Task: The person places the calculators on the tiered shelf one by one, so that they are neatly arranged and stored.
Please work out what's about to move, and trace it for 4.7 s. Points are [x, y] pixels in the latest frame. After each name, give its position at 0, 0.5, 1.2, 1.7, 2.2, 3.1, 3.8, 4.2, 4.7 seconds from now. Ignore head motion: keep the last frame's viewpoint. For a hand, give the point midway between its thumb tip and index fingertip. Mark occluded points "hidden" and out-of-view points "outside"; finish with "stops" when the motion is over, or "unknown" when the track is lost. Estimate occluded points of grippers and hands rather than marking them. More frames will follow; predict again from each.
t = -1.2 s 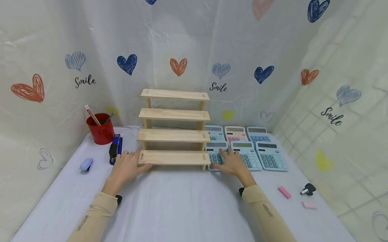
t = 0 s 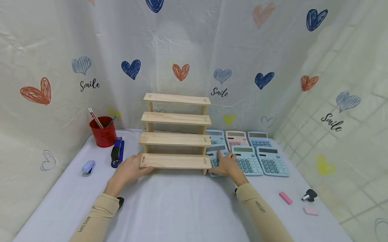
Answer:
light blue calculator: [217, 160] [225, 151] [227, 120] [209, 100] [193, 98] [166, 96] stops
right hand: [218, 161] [228, 152] [229, 124] [211, 104] [195, 100] [168, 98] [181, 100] [210, 111] [234, 139]

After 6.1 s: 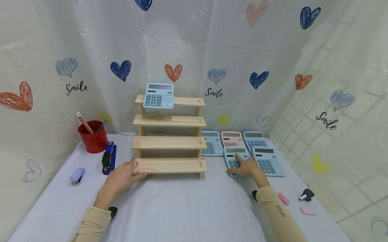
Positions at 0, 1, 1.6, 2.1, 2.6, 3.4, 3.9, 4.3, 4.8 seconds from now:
light blue calculator: [238, 160] [237, 148] [225, 115] [205, 102] [195, 100] [187, 98] stops
right hand: [238, 163] [238, 149] [227, 119] [210, 105] [198, 100] [190, 97] [207, 101] [231, 126] [263, 149]

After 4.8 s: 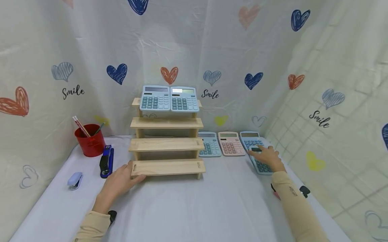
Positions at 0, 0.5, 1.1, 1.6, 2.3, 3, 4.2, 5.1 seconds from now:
light blue calculator: [263, 160] [262, 159] [258, 156] [236, 137] [196, 127] [176, 124] [153, 119] [153, 120]
right hand: [259, 149] [264, 155] [259, 154] [239, 137] [199, 131] [177, 122] [152, 123] [199, 130]

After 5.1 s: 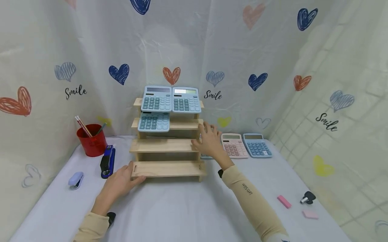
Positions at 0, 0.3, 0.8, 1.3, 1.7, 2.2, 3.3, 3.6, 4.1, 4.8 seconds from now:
light blue calculator: [207, 151] [207, 151] [210, 144] [210, 144] [210, 145] [212, 138] [195, 129] [187, 126] [184, 122] [185, 122]
right hand: [200, 132] [215, 135] [210, 146] [209, 146] [209, 146] [215, 139] [198, 133] [189, 129] [184, 121] [186, 119]

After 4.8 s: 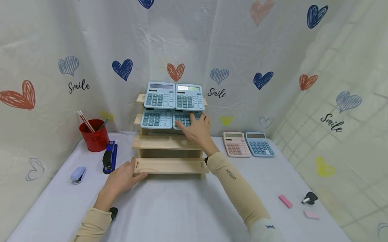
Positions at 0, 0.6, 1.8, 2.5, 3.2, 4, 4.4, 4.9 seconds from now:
pink calculator: [236, 145] [236, 145] [233, 148] [232, 151] [213, 151] [184, 145] [173, 144] [158, 142]
right hand: [189, 117] [228, 131] [239, 151] [237, 155] [221, 157] [191, 153] [178, 154] [164, 151]

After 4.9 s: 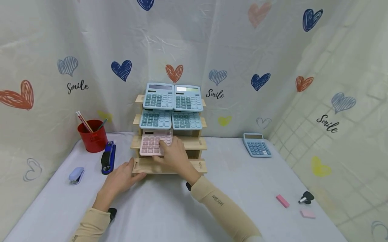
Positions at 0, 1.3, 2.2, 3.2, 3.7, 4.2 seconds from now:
darker blue calculator: [257, 145] [257, 145] [256, 145] [242, 146] [233, 147] [217, 151]
right hand: [162, 151] [241, 143] [262, 150] [248, 151] [239, 152] [225, 158]

